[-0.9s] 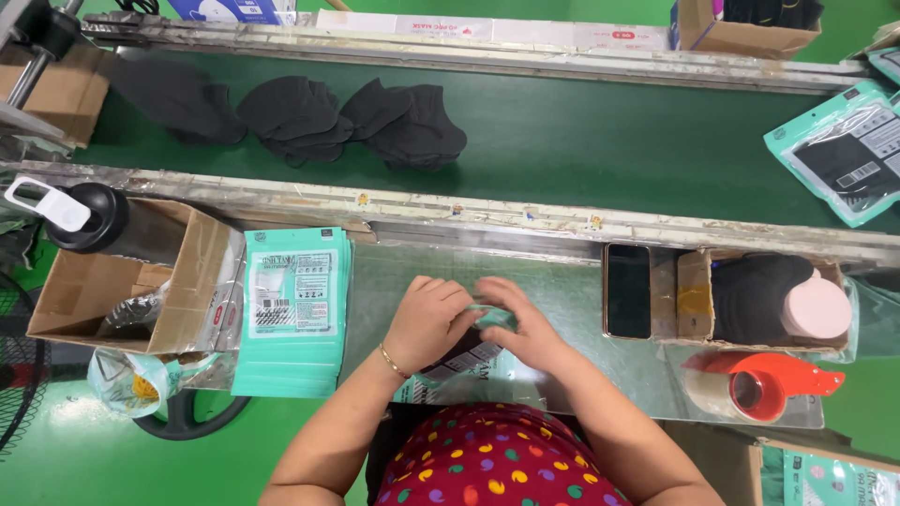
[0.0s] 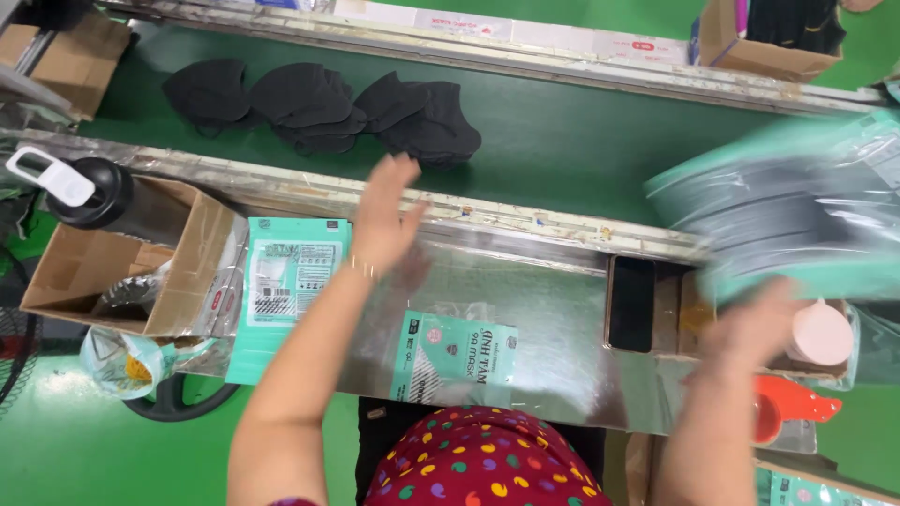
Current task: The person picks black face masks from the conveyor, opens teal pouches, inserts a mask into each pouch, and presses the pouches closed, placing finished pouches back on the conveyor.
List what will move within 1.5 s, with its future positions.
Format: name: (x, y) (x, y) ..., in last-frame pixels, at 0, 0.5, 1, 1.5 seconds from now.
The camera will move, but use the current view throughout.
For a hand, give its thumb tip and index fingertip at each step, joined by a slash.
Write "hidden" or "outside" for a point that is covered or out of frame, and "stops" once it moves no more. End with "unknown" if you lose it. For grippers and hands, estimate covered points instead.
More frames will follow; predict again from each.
stack of black face masks: (419, 119) (427, 129) (486, 302) (482, 344)
left hand: (431, 209)/(417, 170) (436, 171)/(454, 150) (469, 329)/(465, 266) (448, 325)/(463, 303)
right hand: (750, 275)/(756, 266) (573, 300)/(612, 264) (483, 344)/(500, 284) (479, 343)/(478, 314)

